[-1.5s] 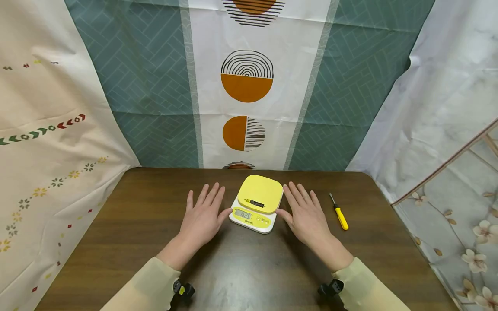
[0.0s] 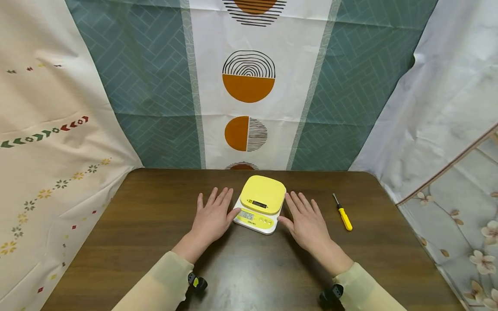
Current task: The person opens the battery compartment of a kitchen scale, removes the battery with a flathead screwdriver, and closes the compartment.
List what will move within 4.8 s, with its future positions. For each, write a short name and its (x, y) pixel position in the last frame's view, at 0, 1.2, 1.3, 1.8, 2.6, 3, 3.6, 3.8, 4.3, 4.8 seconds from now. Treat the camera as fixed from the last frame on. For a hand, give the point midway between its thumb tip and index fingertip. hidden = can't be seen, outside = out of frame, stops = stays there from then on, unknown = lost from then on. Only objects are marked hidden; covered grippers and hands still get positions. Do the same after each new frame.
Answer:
left hand: (233, 200) (239, 202) (240, 202) (241, 204) (242, 205) (241, 208) (240, 213) (239, 216) (237, 221) (237, 222)

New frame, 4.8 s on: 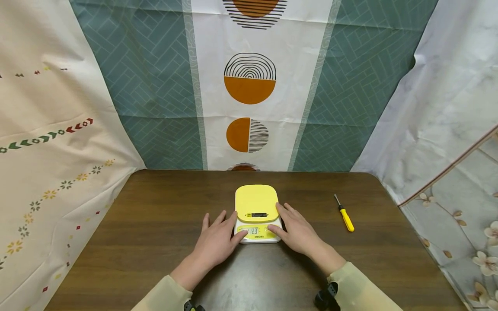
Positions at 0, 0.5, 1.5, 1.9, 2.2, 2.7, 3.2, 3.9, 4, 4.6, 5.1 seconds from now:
left hand: (239, 223) (235, 216) (234, 207) (235, 208) unknown
right hand: (270, 216) (274, 211) (277, 206) (276, 209) (276, 208) (274, 209) stops

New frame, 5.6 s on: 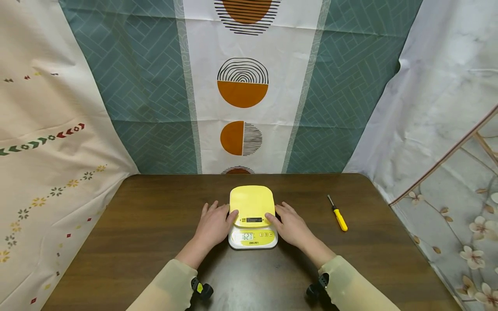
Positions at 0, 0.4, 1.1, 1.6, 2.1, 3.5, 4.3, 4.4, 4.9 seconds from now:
yellow and white kitchen scale: (253, 217) (253, 216) (253, 215) (253, 214) (254, 214) (254, 208) (255, 203) (255, 201) (257, 198)
left hand: (230, 210) (230, 209) (230, 209) (230, 208) (230, 207) (231, 201) (231, 197) stops
right hand: (267, 211) (267, 211) (268, 210) (269, 210) (270, 208) (274, 202) (275, 197) (275, 196) (277, 194)

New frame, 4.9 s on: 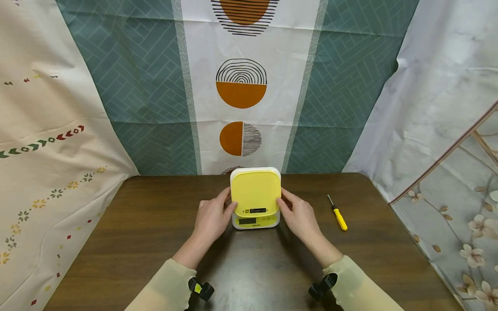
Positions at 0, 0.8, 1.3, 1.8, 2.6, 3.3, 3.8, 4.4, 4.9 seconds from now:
left hand: (232, 196) (232, 191) (232, 190) (233, 190) (234, 192) (236, 196) (237, 197) (239, 203) (240, 207)
right hand: (276, 194) (278, 193) (279, 191) (280, 191) (280, 191) (278, 194) (278, 196) (277, 199) (277, 204)

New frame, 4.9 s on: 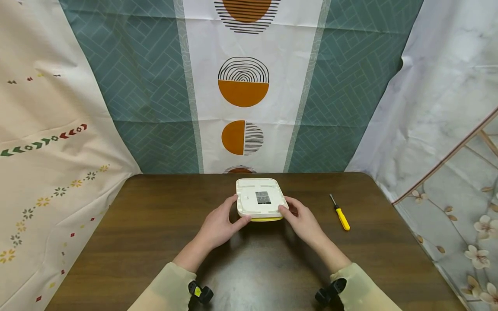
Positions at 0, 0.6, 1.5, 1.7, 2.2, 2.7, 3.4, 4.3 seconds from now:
yellow and white kitchen scale: (261, 200) (260, 203) (259, 208) stops
left hand: (241, 206) (242, 212) (241, 221) (240, 222) (239, 222) (237, 213) (238, 198) unknown
right hand: (278, 203) (277, 208) (276, 216) (275, 217) (275, 219) stops

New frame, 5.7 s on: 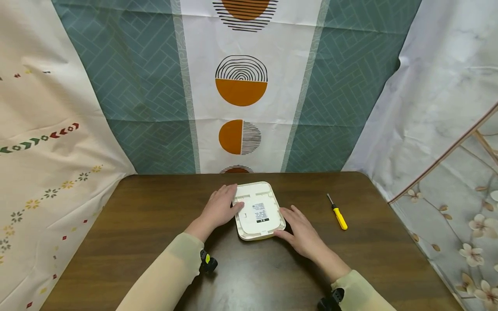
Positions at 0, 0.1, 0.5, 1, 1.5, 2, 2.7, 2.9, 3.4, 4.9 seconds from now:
left hand: (237, 194) (237, 194) (236, 195) (234, 197) (232, 200) (232, 201) (231, 205) (231, 206) (231, 209) (229, 214)
right hand: (275, 221) (275, 221) (278, 221) (280, 219) (284, 217) (280, 224) stops

